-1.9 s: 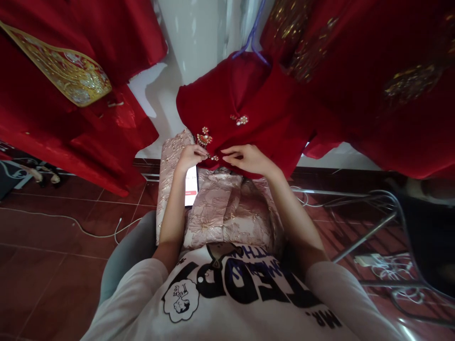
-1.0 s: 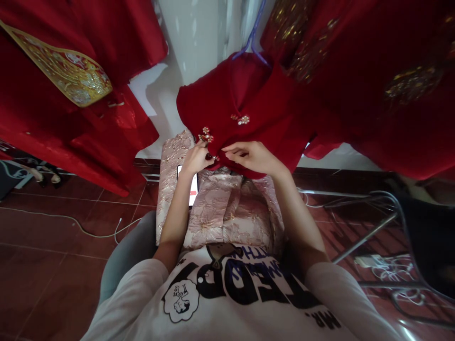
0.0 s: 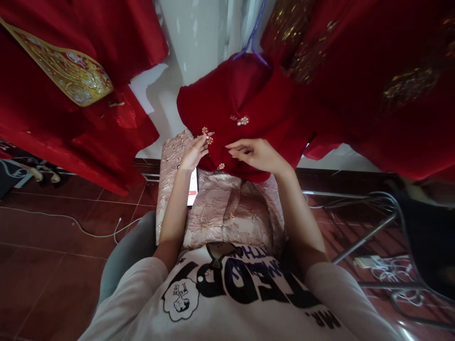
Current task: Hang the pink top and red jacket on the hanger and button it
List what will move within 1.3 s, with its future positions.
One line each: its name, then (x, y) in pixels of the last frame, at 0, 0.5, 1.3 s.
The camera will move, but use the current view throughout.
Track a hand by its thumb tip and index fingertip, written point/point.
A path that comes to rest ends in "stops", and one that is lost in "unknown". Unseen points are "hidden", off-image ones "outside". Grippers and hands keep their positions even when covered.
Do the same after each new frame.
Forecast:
left hand: (209, 133)/(212, 135) (231, 127)/(232, 128) (238, 119)/(237, 120)

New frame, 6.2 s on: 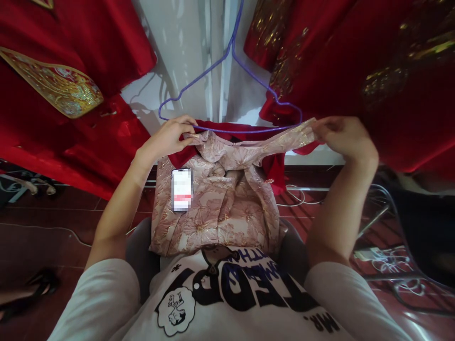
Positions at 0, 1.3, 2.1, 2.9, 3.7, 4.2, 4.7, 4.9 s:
red jacket with jeweled buttons: (235, 133) (235, 133) (225, 133) (214, 126) (218, 122) (224, 112) (227, 107) (238, 109)
pink brocade top: (219, 194) (218, 196) (216, 195) (218, 196) (217, 197) (217, 198) (219, 211) (219, 211)
left hand: (196, 140)/(197, 141) (157, 116)/(159, 121) (179, 127)/(168, 123) (167, 69)/(160, 76) (180, 90)/(177, 86) (216, 77)/(209, 89) (208, 86)/(196, 97) (205, 89)/(194, 99)
right hand: (316, 130)/(310, 129) (281, 89)/(281, 97) (279, 92)/(281, 100) (274, 96)/(274, 108) (268, 104)/(278, 116) (272, 93)/(276, 113) unknown

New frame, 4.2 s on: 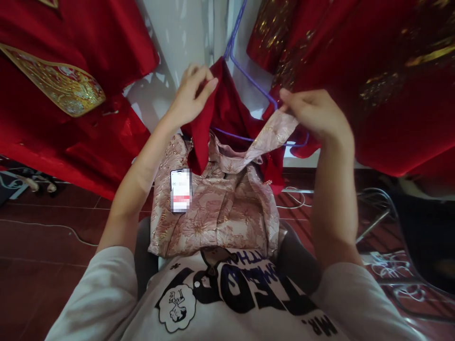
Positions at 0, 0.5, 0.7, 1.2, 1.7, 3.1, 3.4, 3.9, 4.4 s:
red jacket with jeweled buttons: (226, 114) (230, 110) (240, 111) (240, 112) (237, 117) stops
pink brocade top: (218, 199) (218, 212) stops
left hand: (218, 78)/(211, 90) (210, 87)/(199, 97) (208, 90)/(196, 100) (206, 101)/(198, 107) (218, 107)/(217, 111) (226, 133)/(222, 133) (229, 134)/(224, 134) (224, 135)/(224, 138) (229, 132)/(231, 134)

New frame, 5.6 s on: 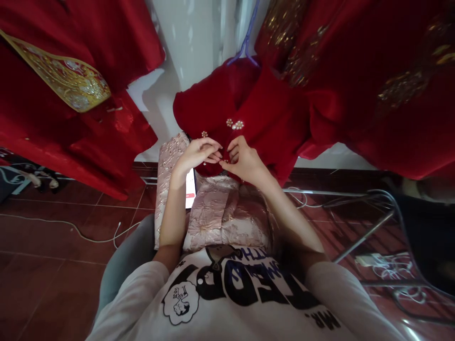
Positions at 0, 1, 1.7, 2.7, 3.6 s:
left hand: (215, 147)/(219, 148) (205, 143)/(211, 137) (206, 141)/(209, 137) (204, 170)/(207, 166) (208, 168)/(209, 166)
right hand: (218, 164)/(227, 151) (212, 159)/(210, 138) (210, 163)/(207, 143) (232, 166)/(231, 163) (215, 167)/(211, 167)

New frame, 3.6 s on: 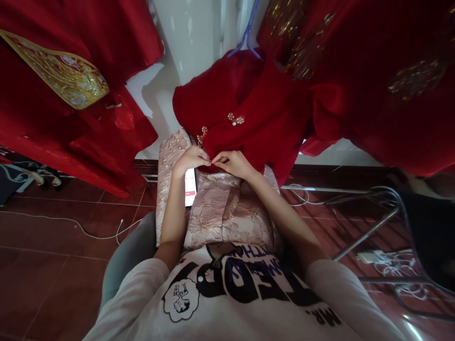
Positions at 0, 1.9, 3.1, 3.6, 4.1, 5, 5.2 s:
left hand: (209, 165)/(209, 163) (210, 158)/(206, 155) (210, 166)/(208, 165) (211, 168)/(210, 166) (210, 167)/(211, 164) (217, 158)/(211, 166) (203, 134)/(207, 145)
right hand: (216, 164)/(211, 164) (211, 161)/(214, 155) (216, 164)/(213, 156) (215, 169)/(213, 161) (218, 167)/(211, 161) (217, 168)/(218, 160) (225, 168)/(225, 160)

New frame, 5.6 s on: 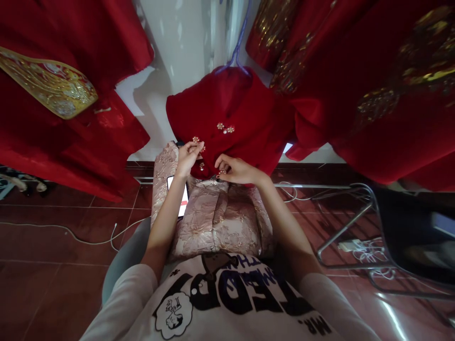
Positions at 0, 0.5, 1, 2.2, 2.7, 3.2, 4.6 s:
red jacket with jeweled buttons: (231, 121) (237, 122) (243, 126) (237, 122) (234, 109) (230, 117) (233, 141)
pink brocade top: (215, 216) (215, 216) (215, 216) (215, 216) (215, 199) stops
left hand: (206, 139)/(200, 147) (230, 131)/(227, 118) (220, 112)/(220, 109) (213, 137)/(206, 129) (190, 122)/(179, 112) (174, 106)/(171, 107) (179, 144)/(174, 135)
right hand: (219, 177)/(217, 169) (227, 184)/(225, 178) (231, 188)/(228, 182) (217, 102)/(231, 105) (260, 118)/(271, 115) (270, 120)/(284, 126) (290, 148)/(288, 138)

